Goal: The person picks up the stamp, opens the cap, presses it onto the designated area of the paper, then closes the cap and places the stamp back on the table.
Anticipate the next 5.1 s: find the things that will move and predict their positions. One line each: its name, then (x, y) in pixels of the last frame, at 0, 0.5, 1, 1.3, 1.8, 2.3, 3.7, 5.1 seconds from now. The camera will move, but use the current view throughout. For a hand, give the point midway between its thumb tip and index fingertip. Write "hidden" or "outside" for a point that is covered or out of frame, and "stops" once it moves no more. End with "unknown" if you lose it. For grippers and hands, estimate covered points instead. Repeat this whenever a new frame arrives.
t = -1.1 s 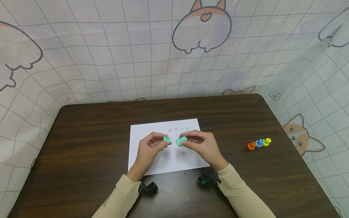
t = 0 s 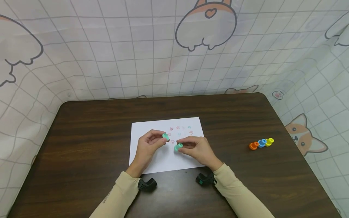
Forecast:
mint green stamp cap: (166, 137) (166, 137) (166, 137) (166, 138) (165, 137) (166, 138) (168, 141) (175, 144)
left hand: (166, 135) (166, 136) (165, 136) (165, 136) (166, 136) (166, 136) (168, 139) (175, 143)

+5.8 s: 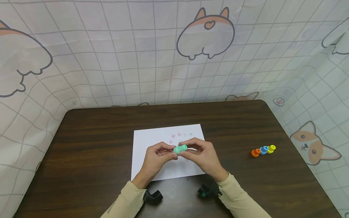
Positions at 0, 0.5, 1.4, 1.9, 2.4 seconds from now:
mint green stamp: (182, 148) (189, 146) (230, 146) (232, 152) (233, 155)
mint green stamp cap: (176, 150) (183, 148) (225, 148) (229, 154) (230, 157)
left hand: (176, 151) (176, 149) (156, 148) (156, 153) (156, 154)
right hand: (180, 148) (188, 145) (226, 145) (229, 150) (228, 152)

